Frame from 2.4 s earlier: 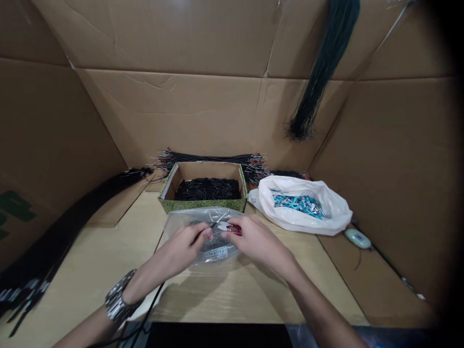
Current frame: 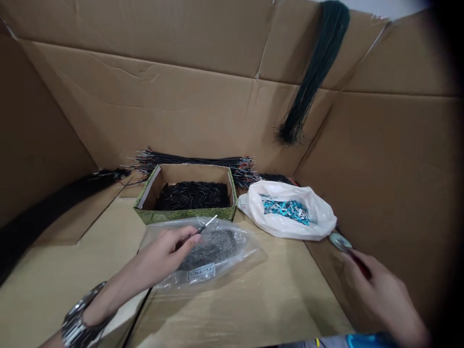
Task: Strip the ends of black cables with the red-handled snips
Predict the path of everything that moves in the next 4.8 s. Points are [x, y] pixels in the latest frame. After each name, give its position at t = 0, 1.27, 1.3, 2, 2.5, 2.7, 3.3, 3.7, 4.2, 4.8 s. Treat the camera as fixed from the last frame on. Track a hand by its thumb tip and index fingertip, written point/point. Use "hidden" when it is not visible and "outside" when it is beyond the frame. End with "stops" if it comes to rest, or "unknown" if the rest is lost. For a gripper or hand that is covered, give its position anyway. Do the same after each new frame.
red-handled snips: hidden [210, 250] [211, 250] [207, 249] [224, 249] [222, 249] [226, 250] [220, 250] [225, 251] [210, 246]
black cable: [180, 245] [170, 272] [170, 272] [172, 272] [169, 280] [171, 283] [171, 282] [175, 288] [173, 284] [177, 289]
left hand: [201, 236]/[191, 252] [191, 252]/[191, 268] [191, 253]/[192, 269] [193, 251]/[194, 267] [196, 243]/[196, 261] [200, 249]/[199, 266] [197, 241]/[194, 254] [204, 250]/[198, 267] [195, 246]/[192, 264] [204, 243]/[197, 267]

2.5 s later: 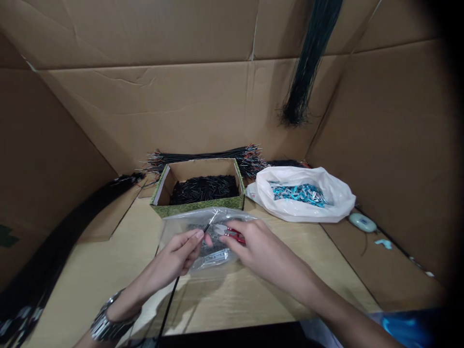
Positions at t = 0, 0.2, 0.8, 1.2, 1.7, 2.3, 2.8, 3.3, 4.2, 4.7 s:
red-handled snips: [232, 234] [231, 234] [234, 235] [228, 235] [233, 235] [218, 231] [243, 215] [246, 215] [245, 191] [251, 191]
black cable: [185, 263] [186, 265] [185, 264] [189, 268] [187, 265] [191, 270] [190, 265] [194, 255] [187, 225] [192, 216]
left hand: [206, 230]/[208, 247] [210, 235]/[211, 251] [206, 228]/[205, 240] [212, 235]/[209, 251] [203, 231]/[203, 248] [212, 229]/[208, 251] [209, 230]/[215, 247] [215, 243]/[222, 238] [209, 211]/[215, 210] [214, 197]/[220, 211]
right hand: [223, 235]/[226, 243] [222, 236]/[223, 245] [225, 235]/[226, 239] [220, 236]/[221, 245] [222, 236]/[221, 237] [234, 245]/[218, 228] [236, 218]/[234, 220] [224, 214]/[232, 230] [223, 191]/[230, 206] [230, 192]/[230, 198]

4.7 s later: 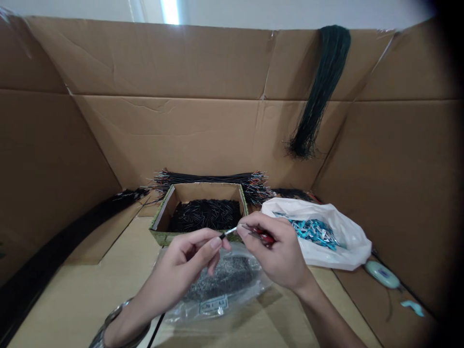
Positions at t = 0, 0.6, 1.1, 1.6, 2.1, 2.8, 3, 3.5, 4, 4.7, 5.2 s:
red-handled snips: [262, 236] [267, 247] [260, 267] [253, 273] [232, 269] [275, 277] [278, 274] [278, 299] [251, 330] [300, 224] [304, 216]
black cable: [196, 259] [193, 267] [197, 276] [200, 280] [203, 282] [195, 278] [199, 290] [193, 307] [195, 282] [186, 269] [191, 266]
left hand: [222, 238]/[226, 253] [209, 257]/[221, 254] [212, 267]/[224, 265] [214, 267]/[222, 270] [217, 270]/[216, 283] [221, 268]/[228, 298] [224, 276]/[235, 316] [222, 284]/[223, 327] [214, 272]/[221, 277] [212, 243]/[214, 249] [219, 247]/[221, 259]
right hand: [239, 233]/[239, 240] [248, 251]/[241, 239] [248, 269]/[241, 271] [244, 273]/[237, 262] [244, 280]/[235, 271] [243, 281]/[231, 277] [237, 291]/[231, 278] [233, 285]/[233, 286] [237, 285]/[227, 296] [298, 230]/[291, 229] [288, 214]/[282, 222]

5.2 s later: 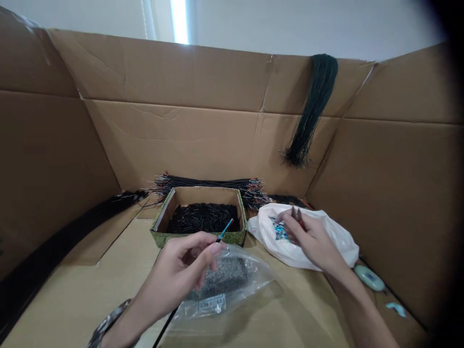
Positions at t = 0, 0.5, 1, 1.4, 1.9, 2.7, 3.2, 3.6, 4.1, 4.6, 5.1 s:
red-handled snips: [298, 219] [263, 249] [263, 254] [248, 276] [265, 243] [254, 245] [258, 240] [251, 226] [247, 242] [248, 241] [246, 224]
black cable: [196, 261] [204, 276] [202, 268] [192, 272] [203, 266] [201, 265] [202, 267] [192, 271] [194, 273] [195, 274] [203, 265]
left hand: [222, 244]/[223, 256] [222, 263]/[230, 276] [220, 253]/[227, 262] [213, 240]/[217, 257] [223, 259]/[226, 259] [219, 244]/[222, 262] [219, 242]/[225, 259] [209, 231]/[216, 246] [214, 234]/[219, 252] [215, 236]/[220, 254] [218, 240]/[223, 263]
right hand: [283, 217]/[278, 225] [231, 245]/[234, 256] [233, 241]/[232, 249] [226, 256]/[219, 257] [238, 240]/[245, 254] [228, 242]/[227, 242] [223, 240]/[225, 240] [235, 233]/[227, 217] [232, 248]/[227, 252] [232, 246]/[224, 253] [238, 226]/[234, 230]

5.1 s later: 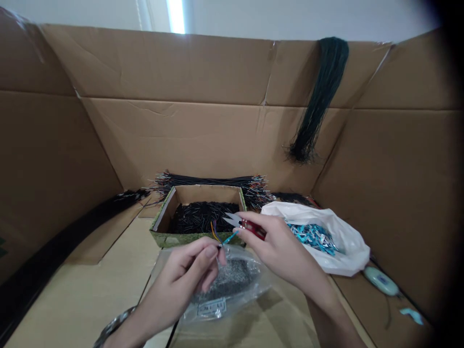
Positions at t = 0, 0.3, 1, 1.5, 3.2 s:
red-handled snips: [246, 226] [255, 238] [256, 248] [261, 248] [244, 266]
black cable: [200, 271] [200, 266] [198, 265] [205, 274] [153, 184]
left hand: [215, 244]/[221, 268] [224, 250]/[224, 266] [220, 248]/[215, 261] [219, 257]/[226, 282] [71, 74]/[93, 86]
right hand: [238, 228]/[234, 232] [227, 246]/[231, 238] [229, 251]/[222, 240] [241, 252]/[227, 248] [212, 277]/[216, 243]

